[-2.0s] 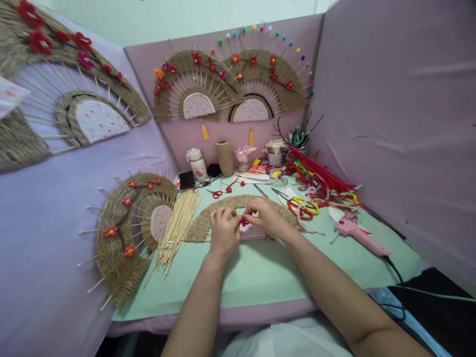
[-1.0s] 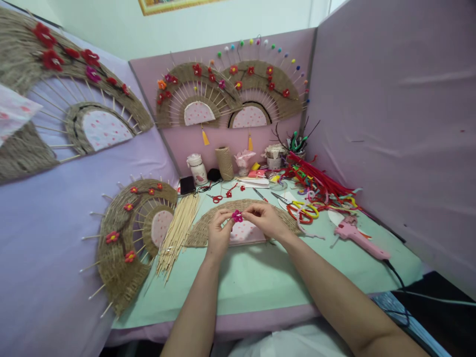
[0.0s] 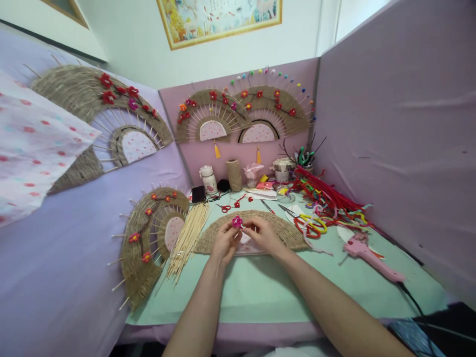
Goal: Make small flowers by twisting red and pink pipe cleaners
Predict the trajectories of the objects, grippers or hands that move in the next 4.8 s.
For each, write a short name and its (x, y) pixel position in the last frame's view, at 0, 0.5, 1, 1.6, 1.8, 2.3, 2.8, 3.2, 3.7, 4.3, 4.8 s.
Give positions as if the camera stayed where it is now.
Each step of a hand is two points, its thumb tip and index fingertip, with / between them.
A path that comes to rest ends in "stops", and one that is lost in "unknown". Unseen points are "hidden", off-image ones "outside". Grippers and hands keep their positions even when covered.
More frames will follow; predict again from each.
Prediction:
pink pipe cleaner flower: (237, 222) (241, 225) (240, 226) (243, 229) (243, 228) (246, 229) (246, 230) (246, 231) (247, 231) (241, 225) (242, 226)
left hand: (239, 225)/(236, 222) (244, 226)/(244, 224) (242, 226)/(242, 226) (246, 229)/(248, 230) (245, 229)/(248, 231) (245, 229)/(251, 229) (247, 229)/(251, 233) (247, 231)/(252, 235) (248, 231)/(252, 234) (242, 224)/(245, 224) (243, 226)/(247, 226)

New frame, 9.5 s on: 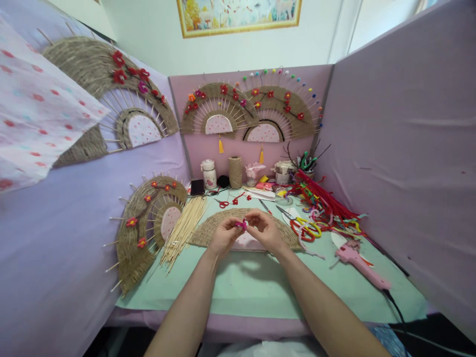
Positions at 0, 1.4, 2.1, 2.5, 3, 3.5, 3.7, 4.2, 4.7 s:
pink pipe cleaner flower: (244, 225) (235, 223) (239, 224) (239, 223) (238, 221) (235, 226) (237, 229) (248, 244) (241, 237)
left hand: (243, 226)/(241, 224) (236, 225)/(235, 219) (241, 226)/(239, 220) (240, 224)/(238, 219) (238, 222)/(235, 219) (237, 228)/(237, 224) (238, 231)/(238, 227) (247, 247)/(249, 242) (242, 241)/(245, 233)
right hand: (247, 224)/(247, 218) (247, 221)/(247, 221) (246, 223)/(246, 222) (246, 225)/(245, 225) (246, 222)/(244, 220) (240, 222)/(239, 222) (241, 225)/(241, 225) (246, 237)/(245, 234) (223, 203)/(227, 205)

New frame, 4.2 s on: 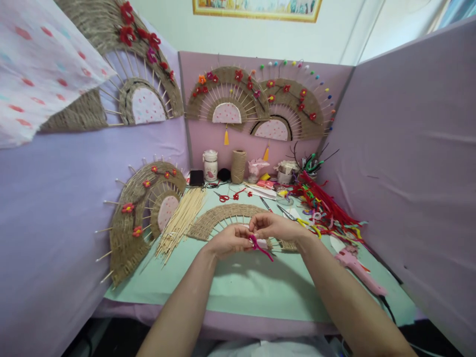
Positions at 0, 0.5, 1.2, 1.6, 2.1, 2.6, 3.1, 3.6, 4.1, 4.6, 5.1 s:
pink pipe cleaner flower: (254, 242) (248, 234) (228, 210) (229, 210) (232, 209) (242, 216) (237, 213) (230, 209) (236, 213) stops
small red scissors: (222, 197) (222, 197) (218, 197) (238, 198) (242, 221) (246, 221) (248, 216) (243, 226) (243, 228) stops
left hand: (254, 245)/(255, 240) (250, 239)/(252, 230) (231, 213)/(228, 207) (231, 212)/(229, 207) (235, 213)/(229, 208) (244, 219)/(240, 213) (241, 216)/(236, 210) (233, 211)/(228, 208) (239, 215)/(235, 212) (241, 217)/(239, 217) (243, 220)/(242, 219)
right hand: (254, 235)/(251, 231) (227, 197)/(231, 199) (230, 213)/(230, 216) (237, 201)/(234, 199) (248, 221)/(248, 218) (250, 220)/(247, 217) (250, 217)/(247, 213) (244, 233)/(241, 221) (247, 233)/(239, 223) (247, 233)/(245, 234) (243, 234)/(245, 235)

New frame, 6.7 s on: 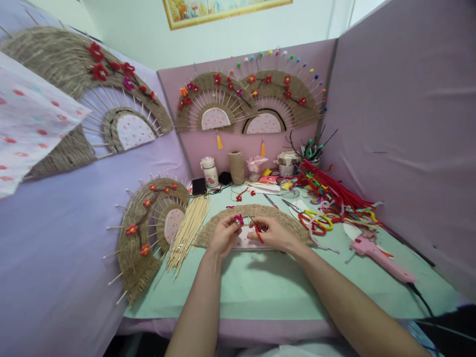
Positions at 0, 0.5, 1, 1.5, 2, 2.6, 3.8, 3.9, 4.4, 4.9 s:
small red scissors: (257, 228) (258, 231) (255, 234) (254, 235) (254, 234) (253, 235) (253, 219) (250, 218) (246, 228) (253, 226)
right hand: (249, 235)/(253, 233) (255, 237)/(258, 231) (250, 242)/(259, 240) (249, 243)/(259, 241) (247, 242)/(259, 242) (246, 243)/(257, 243) (245, 228)/(252, 219) (246, 224)/(249, 216) (243, 226)/(243, 218) (243, 234)/(242, 223)

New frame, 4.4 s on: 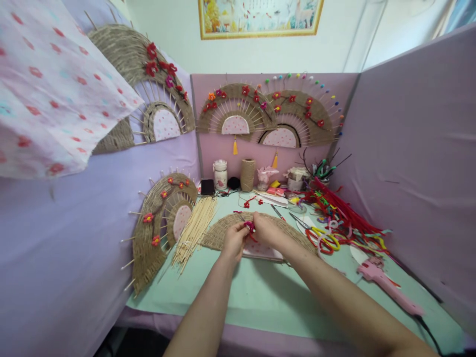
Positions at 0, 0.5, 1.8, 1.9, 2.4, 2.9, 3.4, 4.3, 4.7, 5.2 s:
pink pipe cleaner flower: (249, 227) (254, 228) (237, 219) (240, 220) (255, 230) (259, 227) (260, 228) (262, 228) (263, 228) (267, 225)
small red scissors: (252, 235) (262, 234) (230, 200) stops
left hand: (254, 226)/(252, 224) (257, 228)/(256, 226) (237, 222)/(234, 217) (241, 221)/(236, 219) (254, 232)/(250, 227) (255, 230)/(259, 225) (259, 231)/(262, 231) (262, 232)/(264, 232) (261, 232)/(266, 233) (263, 231)/(264, 227)
right hand: (253, 232)/(253, 224) (256, 239)/(255, 228) (238, 204)/(236, 207) (244, 209)/(242, 214) (258, 232)/(256, 233) (262, 227)/(262, 229) (262, 228)/(264, 229) (265, 229)/(263, 230) (265, 229)/(265, 232) (268, 223)/(268, 228)

